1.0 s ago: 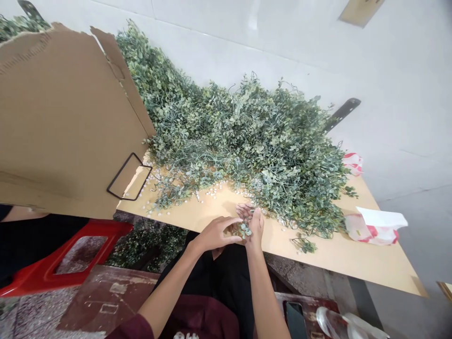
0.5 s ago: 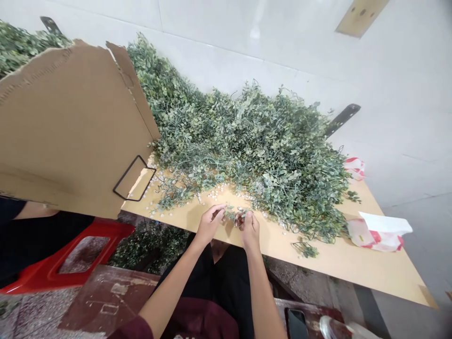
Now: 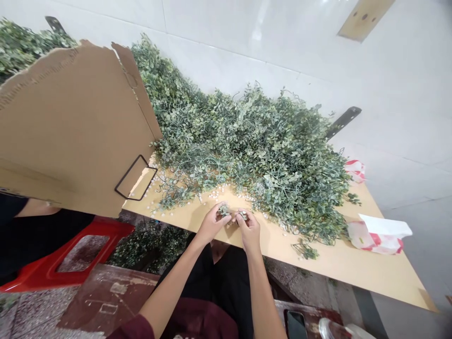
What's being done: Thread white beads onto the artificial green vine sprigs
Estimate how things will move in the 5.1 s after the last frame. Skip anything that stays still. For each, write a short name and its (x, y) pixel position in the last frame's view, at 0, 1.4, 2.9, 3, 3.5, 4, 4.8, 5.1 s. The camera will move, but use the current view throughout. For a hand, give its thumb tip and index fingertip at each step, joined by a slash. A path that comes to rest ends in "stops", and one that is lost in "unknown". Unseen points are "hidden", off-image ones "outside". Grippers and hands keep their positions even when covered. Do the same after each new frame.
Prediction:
artificial green vine sprig: (230, 213) (234, 218) (220, 222) (223, 224) (226, 229) stops
left hand: (232, 217)/(227, 202) (229, 220)/(227, 222) (220, 210)/(226, 213) (222, 212)/(226, 217) (228, 220)/(225, 230) (229, 221)/(229, 231) stops
right hand: (238, 216)/(238, 210) (229, 223)/(233, 208) (222, 202)/(224, 205) (228, 207)/(228, 208) (233, 220)/(232, 221) stops

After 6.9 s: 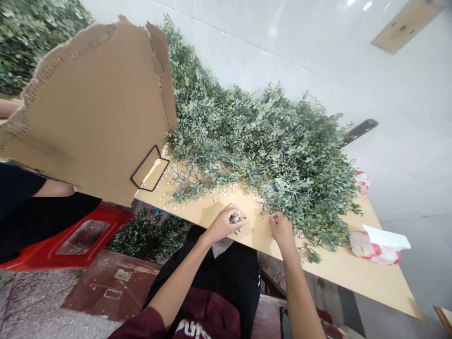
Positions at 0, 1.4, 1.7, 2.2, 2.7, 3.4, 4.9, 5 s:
artificial green vine sprig: (235, 219) (237, 222) (236, 222) (237, 221) (237, 223) (237, 224) (179, 241) (172, 242)
left hand: (245, 222)/(239, 220) (245, 220)/(248, 220) (244, 218)/(246, 220) (244, 218)/(243, 222) (244, 220)/(240, 225) (244, 222)/(241, 227) (179, 238)/(175, 230) (173, 241)/(164, 234)
right hand: (270, 217)/(269, 219) (252, 219)/(249, 224) (251, 219)/(247, 225) (249, 218)/(247, 224) (249, 219)/(246, 224) (248, 220)/(246, 226) (305, 193)/(302, 182) (305, 180)/(301, 172)

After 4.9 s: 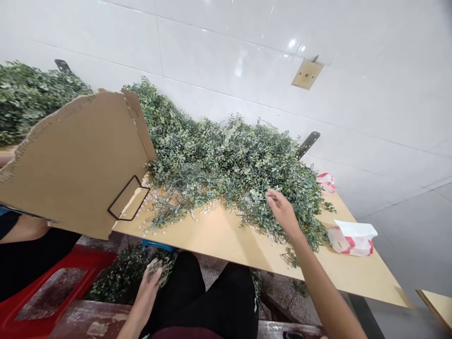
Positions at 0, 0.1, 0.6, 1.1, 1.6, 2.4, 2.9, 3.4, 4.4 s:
artificial green vine sprig: (161, 270) (155, 273) (219, 209) (294, 134) (212, 240) (174, 257) (174, 261) (190, 254) (195, 251)
left hand: (161, 266)/(158, 259) (155, 272)/(146, 267) (163, 281)/(160, 269) (163, 275)/(165, 265) (209, 255)/(210, 240) (176, 252)/(177, 258) (178, 247)/(178, 258) (193, 249)/(198, 252) (199, 223)/(204, 228)
right hand: (269, 198)/(266, 189) (268, 187)/(265, 181) (248, 174)/(244, 172) (305, 117)/(297, 122) (220, 227)/(216, 229) (204, 216)/(203, 210) (214, 212)/(215, 214) (198, 250)/(196, 247) (218, 237)/(213, 236)

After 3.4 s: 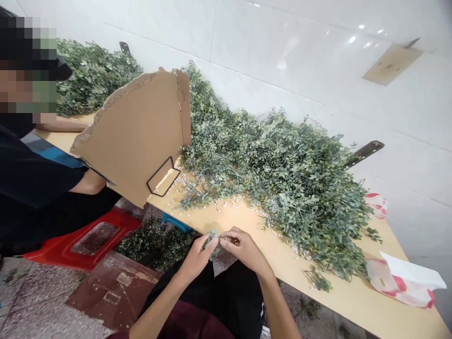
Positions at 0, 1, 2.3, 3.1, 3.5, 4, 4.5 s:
artificial green vine sprig: (213, 243) (219, 241) (225, 243) stops
left hand: (217, 239)/(220, 243) (226, 215)/(229, 221) (235, 227)/(231, 239) stops
right hand: (222, 241)/(219, 238) (243, 235)/(236, 232) (239, 226)/(238, 231) stops

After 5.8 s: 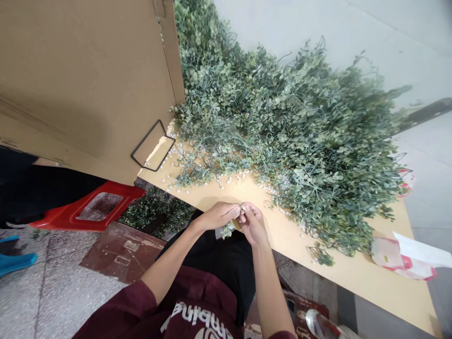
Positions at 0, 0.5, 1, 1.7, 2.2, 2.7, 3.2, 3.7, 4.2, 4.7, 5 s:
artificial green vine sprig: (228, 227) (228, 227) (228, 227) (228, 223) (225, 207) (231, 210) (244, 216) (239, 218) (242, 212) (241, 220) (240, 226)
left hand: (241, 209)/(240, 221) (240, 209)/(237, 220) (240, 210)/(236, 220) (237, 203)/(233, 214) (228, 192)/(230, 188) (231, 196)/(230, 194) (247, 222)/(242, 218) (242, 224)/(238, 227) (243, 216)/(241, 207) (248, 220)/(246, 222) (248, 223)/(244, 226)
right hand: (245, 205)/(243, 212) (244, 206)/(242, 212) (244, 207)/(242, 208) (245, 200)/(242, 196) (247, 192)/(246, 194) (238, 229)/(237, 221) (252, 217)/(251, 215) (258, 214)/(258, 211) (262, 212)/(260, 207) (258, 218)/(256, 215) (254, 221)/(250, 221)

